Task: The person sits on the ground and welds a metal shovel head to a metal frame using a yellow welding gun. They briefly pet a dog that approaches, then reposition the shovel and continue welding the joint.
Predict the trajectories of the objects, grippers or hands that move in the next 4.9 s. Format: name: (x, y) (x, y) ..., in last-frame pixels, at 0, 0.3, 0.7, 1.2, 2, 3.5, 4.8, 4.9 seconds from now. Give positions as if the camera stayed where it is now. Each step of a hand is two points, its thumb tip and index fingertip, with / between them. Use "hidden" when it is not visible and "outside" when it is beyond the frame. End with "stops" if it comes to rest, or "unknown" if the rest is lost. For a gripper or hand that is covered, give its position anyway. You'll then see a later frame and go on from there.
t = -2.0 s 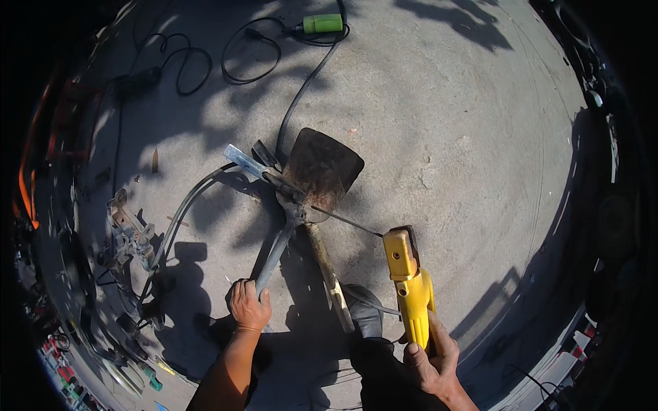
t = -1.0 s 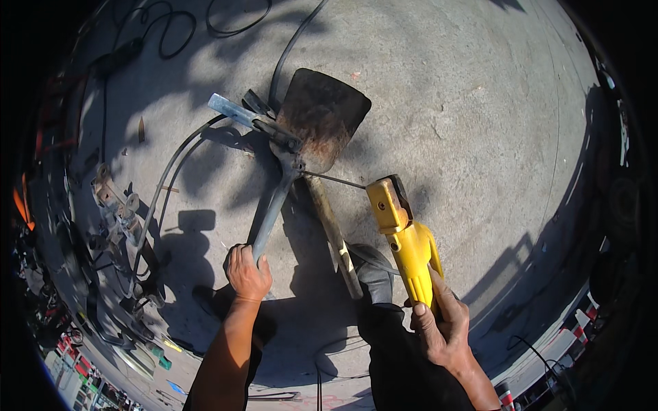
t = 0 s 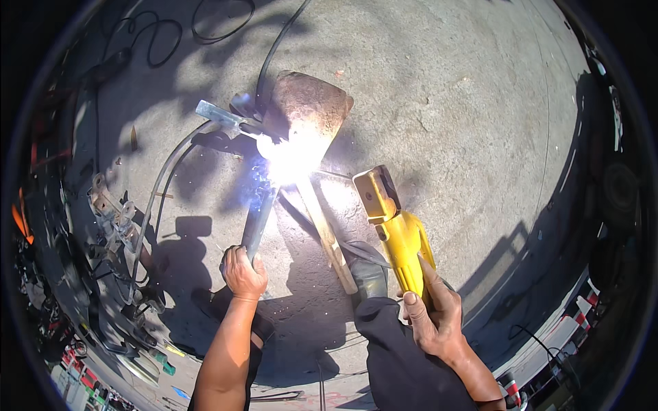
yellow welding electrode holder with rod: (397, 229) (436, 226) (399, 230) (393, 228) (406, 231) (390, 232) stops
right hand: (406, 297)/(417, 261) (429, 299)/(443, 261) (410, 298)/(419, 265) (404, 295)/(413, 262) (411, 295)/(419, 262) (401, 296)/(411, 260) stops

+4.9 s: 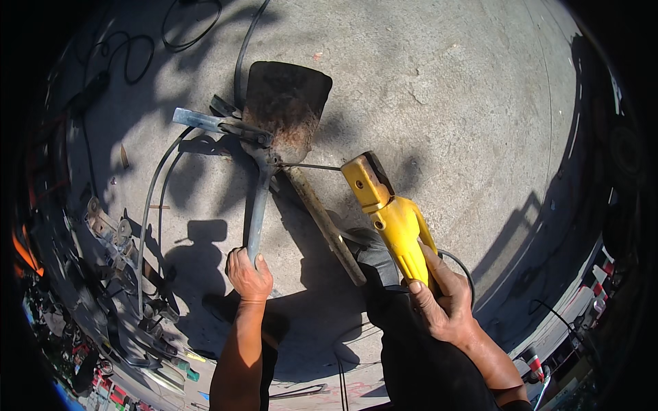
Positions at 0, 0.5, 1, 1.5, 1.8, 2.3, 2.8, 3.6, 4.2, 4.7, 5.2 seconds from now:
yellow welding electrode holder with rod: (394, 217) (395, 217) (402, 216) (397, 218) (396, 218) (410, 212) (399, 218) (396, 219) (411, 215) (399, 221) (396, 219)

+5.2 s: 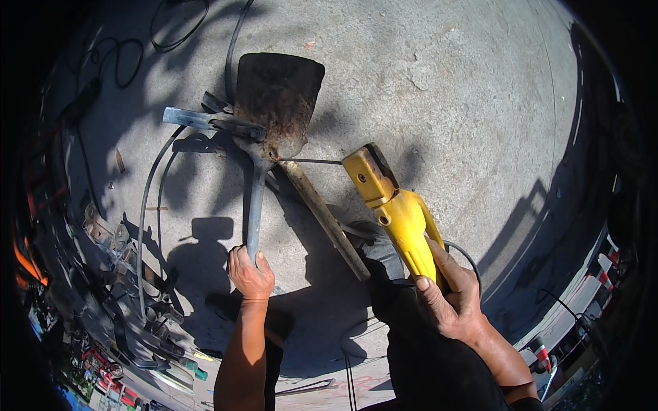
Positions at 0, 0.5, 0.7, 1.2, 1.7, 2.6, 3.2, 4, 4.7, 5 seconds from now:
yellow welding electrode holder with rod: (399, 211) (419, 204) (411, 207) (398, 209) (395, 209) (418, 201) (402, 207) (400, 210) (411, 204) (414, 205)
right hand: (417, 282)/(423, 243) (427, 281)/(435, 241) (425, 280)/(433, 241) (417, 281)/(423, 240) (415, 281)/(422, 239) (427, 276)/(436, 234) (419, 280)/(426, 240) (418, 281)/(424, 242) (424, 279)/(432, 240) (427, 279)/(434, 240)

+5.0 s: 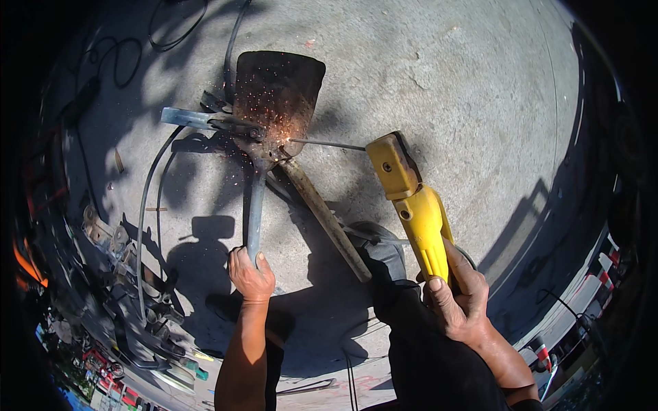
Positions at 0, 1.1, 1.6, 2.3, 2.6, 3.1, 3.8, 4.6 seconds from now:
yellow welding electrode holder with rod: (416, 206) (401, 212) (402, 212) (414, 207) (410, 210) (404, 213) (401, 213) (422, 207)

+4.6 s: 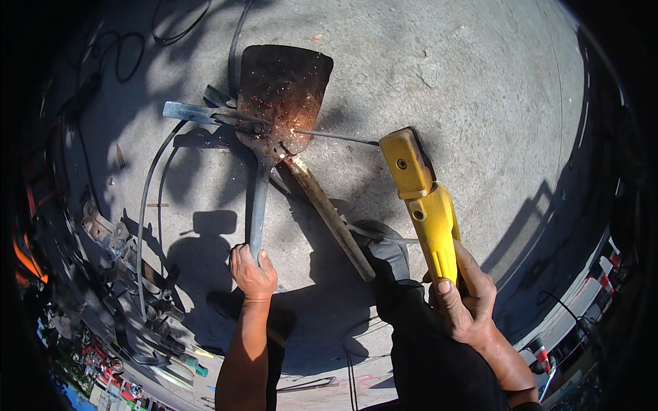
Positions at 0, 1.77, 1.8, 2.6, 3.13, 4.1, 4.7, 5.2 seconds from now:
yellow welding electrode holder with rod: (429, 207) (423, 216) (423, 215) (408, 207) stops
right hand: (437, 283)/(445, 242) (437, 286)/(443, 245) (437, 285)/(443, 244) (424, 280)/(433, 238) (423, 280)/(430, 237) stops

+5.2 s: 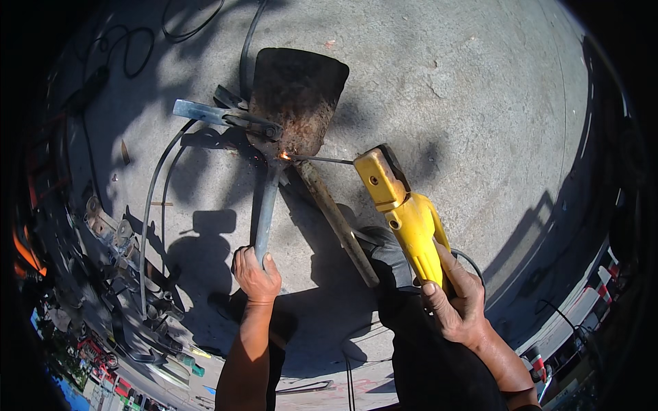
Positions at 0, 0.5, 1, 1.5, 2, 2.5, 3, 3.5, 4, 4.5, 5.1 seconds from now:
yellow welding electrode holder with rod: (409, 215) (434, 210) (416, 215) (410, 215) (408, 214) (430, 208) (415, 214) (409, 213) (407, 213) (407, 213) (427, 210)
right hand: (424, 287)/(431, 245) (441, 284)/(449, 240) (428, 288)/(436, 246) (424, 286)/(431, 244) (423, 286)/(430, 244) (435, 284)/(443, 240) (425, 286)/(434, 246) (422, 285)/(430, 245) (422, 285)/(429, 244) (421, 285)/(429, 243) (436, 281)/(442, 240)

